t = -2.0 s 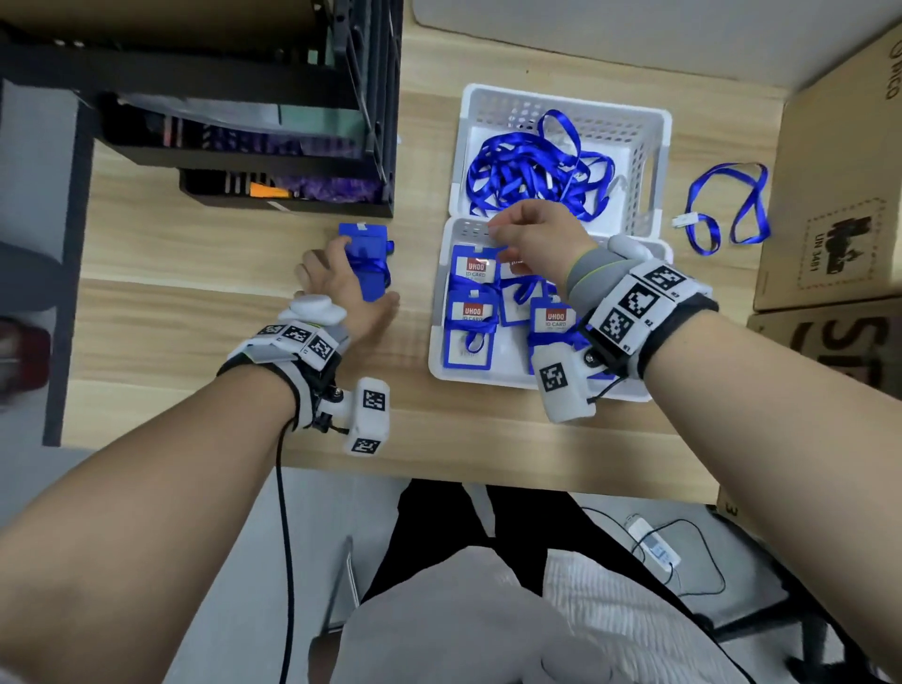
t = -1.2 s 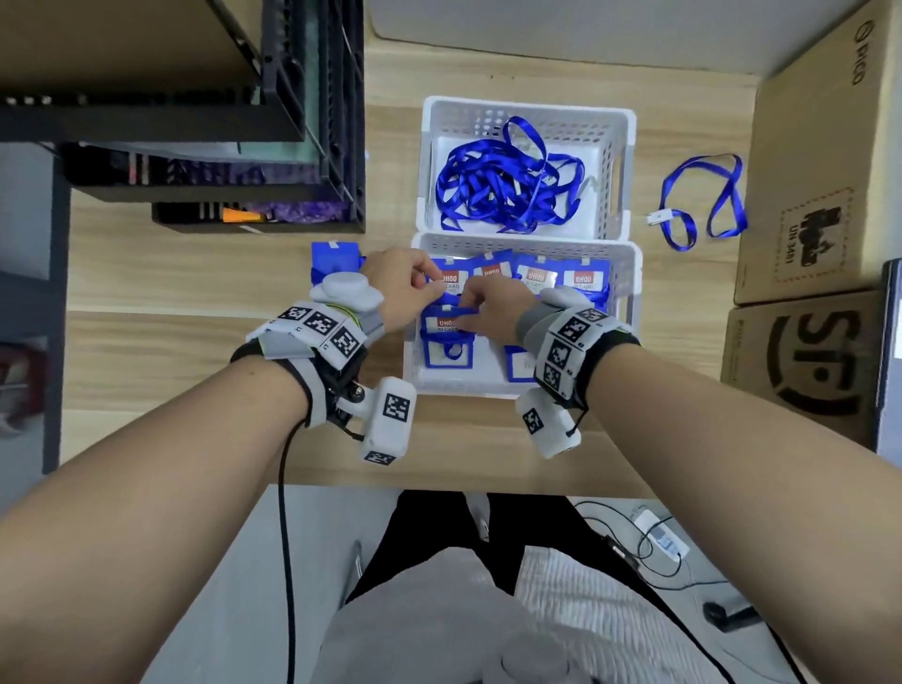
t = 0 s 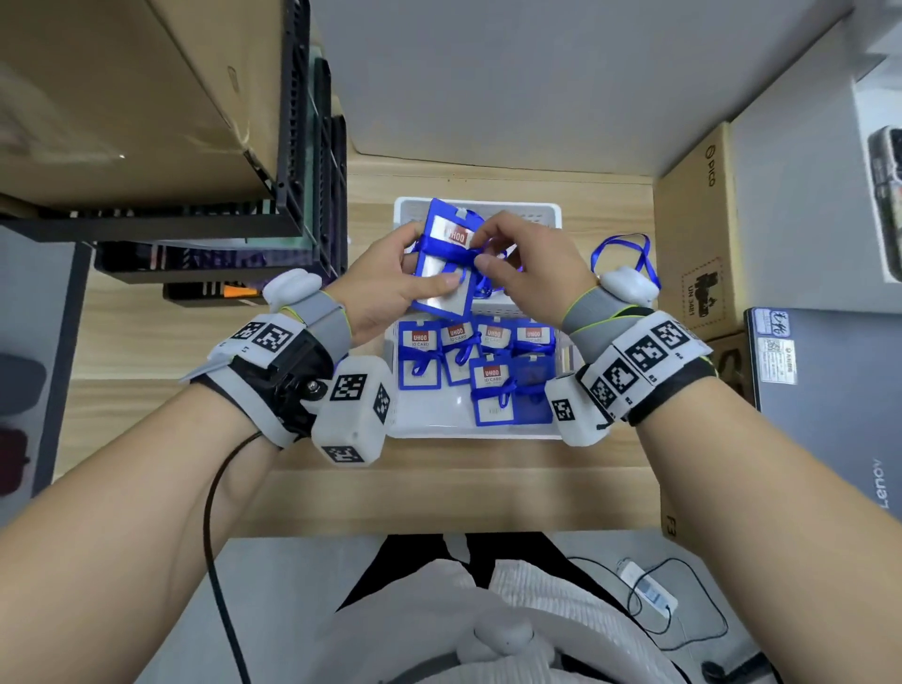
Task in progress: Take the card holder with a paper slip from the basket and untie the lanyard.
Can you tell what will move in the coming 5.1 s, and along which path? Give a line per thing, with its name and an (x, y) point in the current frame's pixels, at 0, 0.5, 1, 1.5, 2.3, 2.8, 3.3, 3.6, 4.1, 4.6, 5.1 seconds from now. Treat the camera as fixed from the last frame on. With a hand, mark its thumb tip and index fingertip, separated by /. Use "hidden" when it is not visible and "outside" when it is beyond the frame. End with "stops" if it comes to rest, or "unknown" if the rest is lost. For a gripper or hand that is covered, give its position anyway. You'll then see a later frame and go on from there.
blue card holder with paper slip: (448, 260) (458, 268) (473, 281) (457, 274) (451, 300) (438, 274) (433, 302) (401, 280) (407, 281) (408, 305) (414, 305)
blue lanyard with white clip: (452, 255) (463, 249) (471, 246) (472, 264) (461, 266) (489, 247) (489, 288) (509, 291) (509, 314) (512, 336) (511, 337)
left hand: (459, 279)/(452, 244) (455, 264)/(464, 242) (472, 268)/(479, 251) (446, 274)/(453, 251) (454, 290)/(455, 242) (421, 261)/(421, 210) (447, 273)/(454, 272) (417, 247)/(415, 246) (423, 242)/(413, 241) (461, 271)/(448, 275) (459, 274)/(443, 279)
right hand: (482, 253)/(475, 243) (478, 254)/(490, 248) (497, 252)/(487, 244) (488, 267)/(519, 261) (454, 270)/(463, 255) (534, 271)/(539, 249) (465, 222)/(444, 279) (510, 244)/(520, 271) (475, 256)/(485, 286) (468, 234)/(487, 272) (470, 230)/(495, 283)

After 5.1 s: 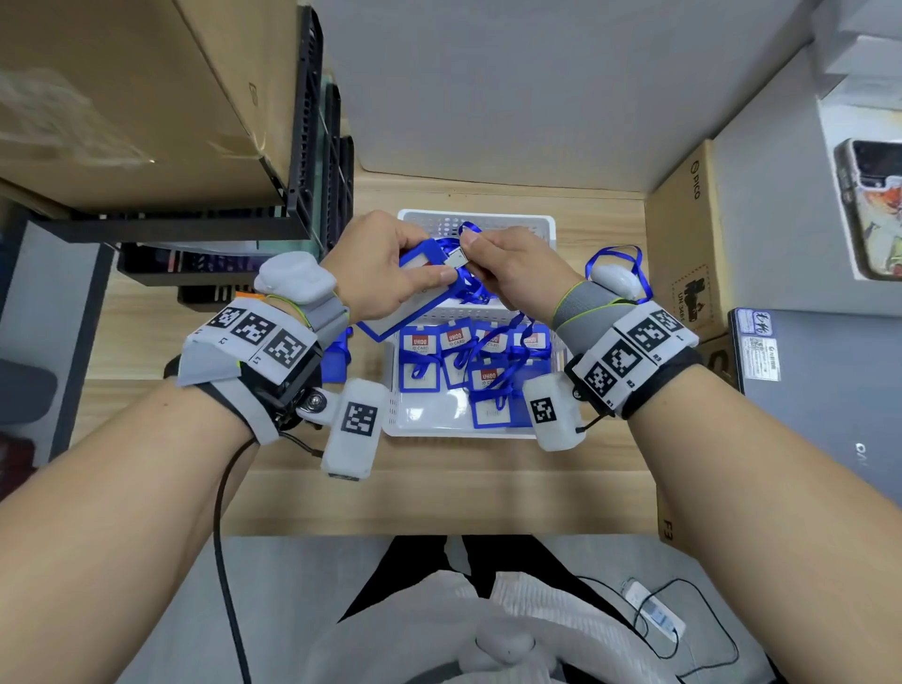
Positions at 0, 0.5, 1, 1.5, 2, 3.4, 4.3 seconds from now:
blue card holder with paper slip: (410, 293) (408, 288) (400, 285) (423, 301) (436, 291) (449, 330) (419, 314)
blue lanyard with white clip: (500, 324) (496, 321) (499, 302) (529, 256) (660, 189) (608, 278) (603, 285)
left hand: (453, 270)/(439, 274) (451, 271)/(435, 272) (437, 245)/(443, 234) (464, 247)/(458, 263) (472, 241)/(470, 248) (475, 312)/(461, 318) (433, 290)/(430, 291)
right hand: (464, 230)/(487, 278) (462, 232)/(485, 275) (484, 222)/(490, 258) (472, 231)/(476, 250) (713, 51)/(690, 81) (599, 287)/(594, 279) (522, 276)/(516, 278)

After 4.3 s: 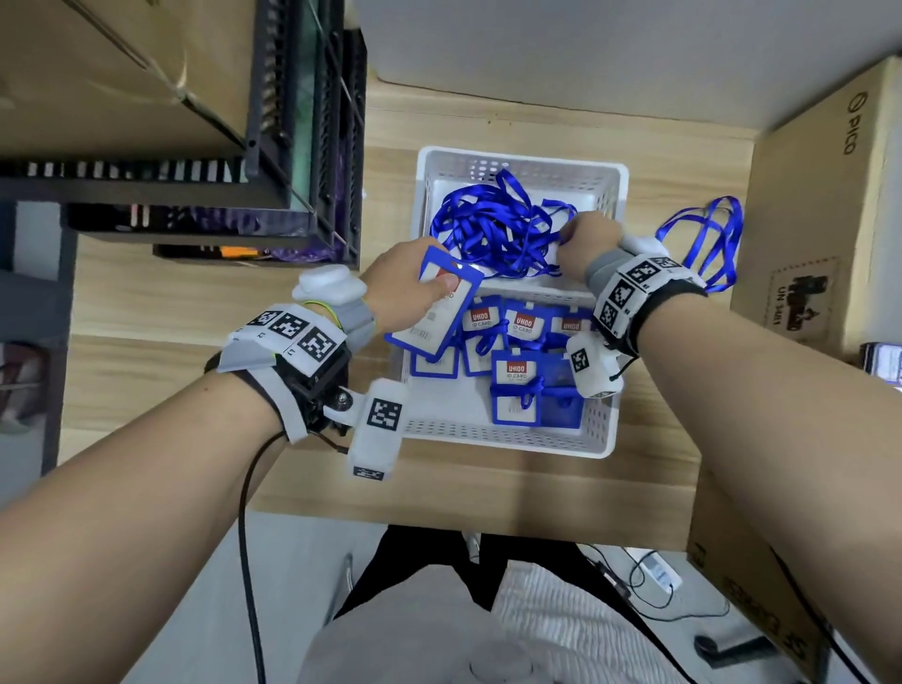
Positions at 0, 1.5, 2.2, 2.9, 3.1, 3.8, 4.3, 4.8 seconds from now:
blue card holder with paper slip: (435, 303) (475, 266) (465, 269) (456, 259) (448, 257) (442, 264) (443, 271) (441, 275)
blue lanyard with white clip: (543, 243) (593, 286) (608, 301) (604, 300) (606, 308) (590, 299) stops
left hand: (455, 273)/(451, 274) (512, 225)/(517, 218) (506, 236)/(520, 214) (500, 220)/(513, 213) (496, 216)/(502, 218) (497, 223)/(500, 214) (525, 228)/(503, 229) (528, 220)/(502, 231)
right hand: (573, 247)/(565, 246) (559, 159)/(541, 182) (530, 202)/(536, 203) (533, 183)/(534, 205) (508, 212)/(521, 208) (518, 216)/(512, 187) (537, 215)/(516, 195) (533, 217)/(508, 206)

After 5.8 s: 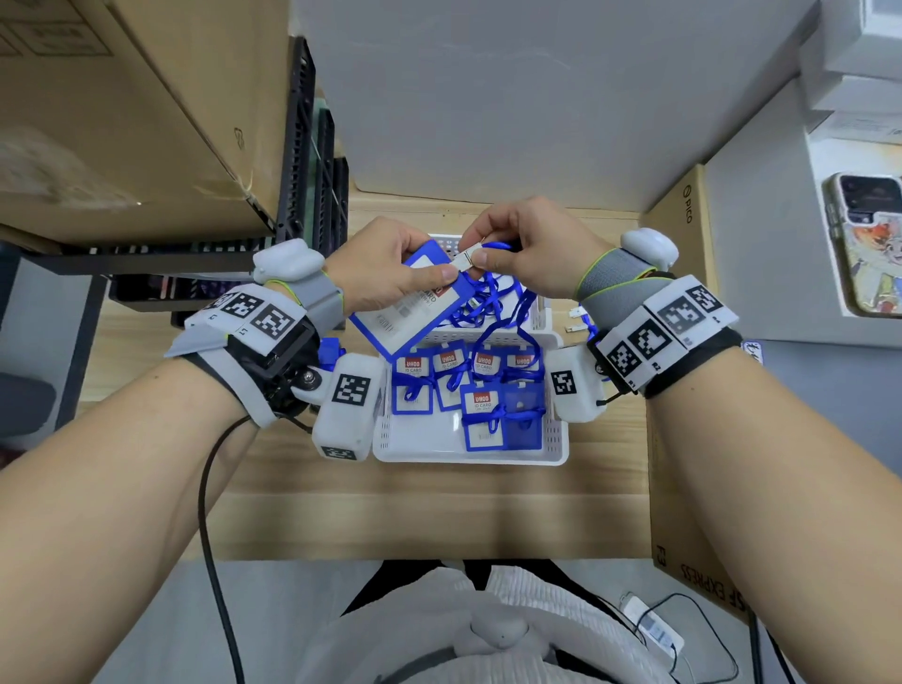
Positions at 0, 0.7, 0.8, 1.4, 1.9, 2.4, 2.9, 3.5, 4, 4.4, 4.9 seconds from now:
blue card holder with paper slip: (413, 300) (441, 282) (445, 271) (429, 230) (419, 307) (448, 311) (432, 306) (456, 320) (456, 310) (454, 334) (468, 292)
blue lanyard with white clip: (514, 310) (526, 308) (525, 309) (481, 318) (482, 304) (477, 304) (481, 293) (497, 284) (468, 300) stops
left hand: (457, 270)/(447, 277) (454, 270)/(459, 274) (457, 258)/(460, 260) (428, 210)/(441, 217) (455, 302)/(449, 292) (473, 313)/(443, 291) (436, 261)/(454, 257) (488, 300)/(472, 307) (479, 288)/(454, 304) (480, 329)/(461, 328) (479, 266)/(477, 291)
right hand: (473, 253)/(465, 251) (482, 226)/(492, 239) (484, 209)/(492, 227) (447, 273)/(463, 304) (437, 252)/(454, 288) (446, 260)/(461, 277) (474, 249)/(478, 251) (466, 228)/(485, 232) (460, 283)/(457, 277) (461, 248)/(496, 276) (473, 267)/(453, 265)

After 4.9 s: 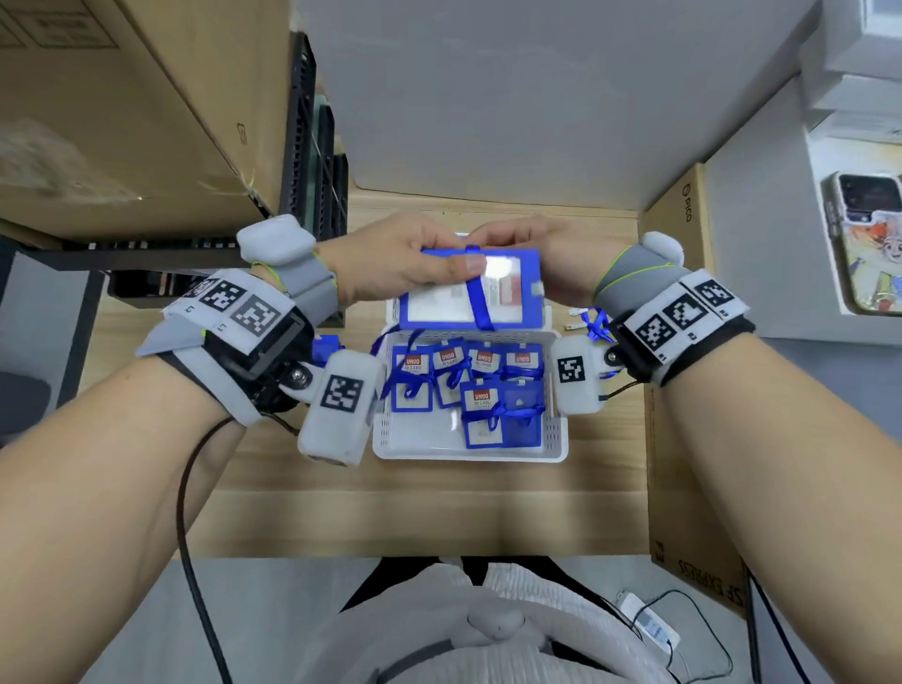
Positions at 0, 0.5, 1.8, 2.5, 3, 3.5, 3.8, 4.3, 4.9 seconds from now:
blue card holder with paper slip: (471, 289) (470, 229) (475, 251) (445, 205) (447, 213) (436, 227) (427, 240) (429, 260) (427, 288)
blue lanyard with white clip: (476, 296) (474, 236) (477, 251) (446, 201) (451, 208) (446, 217) (438, 235) (440, 254) (440, 279)
left hand: (482, 263)/(479, 288) (464, 203)/(465, 229) (469, 229)/(471, 244) (436, 200)/(422, 215) (459, 215)/(440, 223) (448, 232)/(428, 224) (458, 236)/(406, 226) (455, 259)/(410, 232) (442, 285)/(437, 250)
right hand: (476, 264)/(456, 262) (467, 257)/(478, 277) (481, 244)/(496, 252) (440, 227)/(449, 232) (439, 234)/(473, 214) (439, 252)/(458, 235) (464, 245)/(433, 225) (452, 266)/(452, 259) (454, 246)/(463, 248)

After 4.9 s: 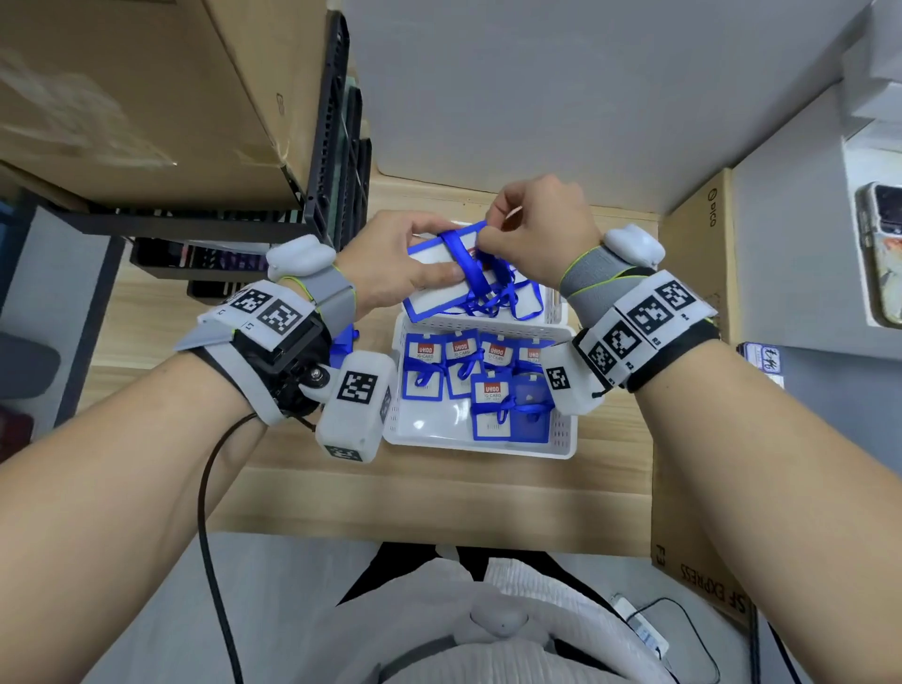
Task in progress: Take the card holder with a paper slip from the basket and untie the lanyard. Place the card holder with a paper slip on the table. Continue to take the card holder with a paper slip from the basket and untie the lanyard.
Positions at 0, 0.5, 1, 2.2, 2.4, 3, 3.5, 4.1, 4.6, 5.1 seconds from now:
blue card holder with paper slip: (454, 272) (432, 285) (365, 320) (276, 372) (281, 362) (281, 362) (281, 362) hidden hidden hidden
blue card holder with paper slip: (424, 367) (424, 367) (424, 367) (424, 367) (424, 367) (424, 366) (416, 378) (457, 299) (470, 261) (479, 236)
blue lanyard with white clip: (467, 264) (446, 279) (368, 309) (278, 360) (278, 359) (280, 356) (280, 356) hidden hidden hidden
left hand: (467, 271)/(464, 236) (443, 293)/(445, 252) (360, 328)/(368, 311) (267, 367)/(266, 369) (307, 336)/(307, 329) (393, 347)/(405, 338) (397, 351)/(407, 337) (448, 277)/(446, 280) (456, 231)/(455, 226) (459, 214)/(460, 211)
right hand: (482, 232)/(490, 235) (457, 250)/(458, 245) (394, 311)/(392, 304) (369, 337)/(361, 339) (400, 323)/(397, 326) (432, 359)/(441, 353) (414, 356)/(428, 366) (474, 281)/(479, 283) (502, 250)/(507, 251) (543, 268)/(547, 240)

